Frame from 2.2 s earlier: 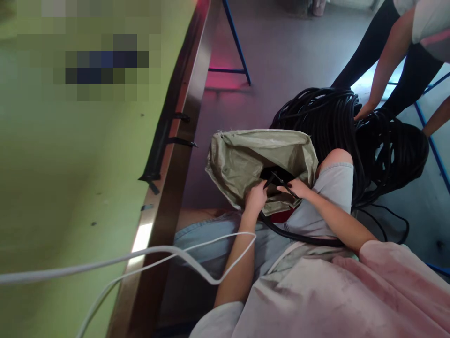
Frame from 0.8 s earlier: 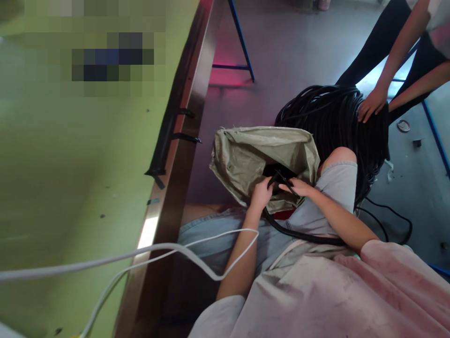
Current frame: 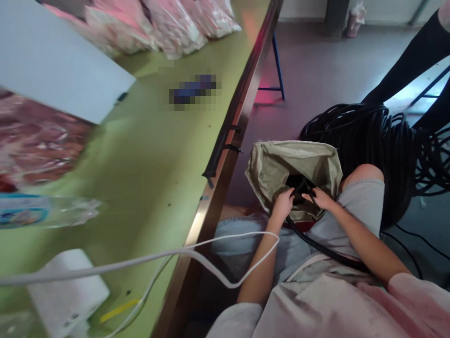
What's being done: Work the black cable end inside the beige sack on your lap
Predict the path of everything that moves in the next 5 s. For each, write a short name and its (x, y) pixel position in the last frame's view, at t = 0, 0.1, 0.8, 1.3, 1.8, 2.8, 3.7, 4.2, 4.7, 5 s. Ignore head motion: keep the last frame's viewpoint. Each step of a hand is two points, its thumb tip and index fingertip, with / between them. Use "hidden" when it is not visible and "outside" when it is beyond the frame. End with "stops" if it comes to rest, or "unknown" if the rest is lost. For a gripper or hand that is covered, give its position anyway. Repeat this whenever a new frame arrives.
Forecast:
black rubber cable: (297, 231) (296, 231) (296, 230) (294, 229) (294, 228) (295, 232) (295, 231) (294, 232) (301, 226) (303, 216)
right hand: (300, 195)/(309, 200) (301, 194)/(311, 201) (302, 194)/(313, 201) (302, 195)/(312, 200) (302, 196)/(313, 204) (300, 200)/(311, 204) (301, 198)/(311, 203) (300, 201)/(311, 208) (304, 191)/(312, 201) (306, 186)/(312, 197)

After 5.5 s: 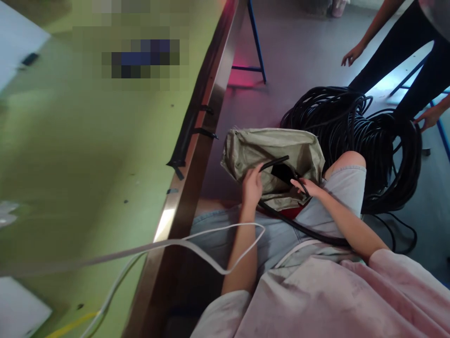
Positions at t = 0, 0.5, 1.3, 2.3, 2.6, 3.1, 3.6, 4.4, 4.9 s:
black rubber cable: (274, 213) (276, 220) (275, 221) (275, 227) (275, 227) (277, 226) (276, 227) (268, 225) (275, 228)
left hand: (257, 174)/(261, 164) (275, 181)/(274, 178) (275, 179)/(272, 188) (278, 184)/(280, 178) (276, 184)/(279, 178) (277, 185)/(279, 179) (279, 182)/(279, 178) (278, 186)/(278, 183) (276, 182)/(274, 177)
right hand: (290, 180)/(295, 188) (289, 179)/(296, 186) (289, 182)/(300, 189) (289, 184)/(299, 190) (289, 186)/(300, 192) (290, 180)/(299, 188) (286, 186)/(296, 192) (286, 190)/(297, 190) (289, 184)/(297, 190)

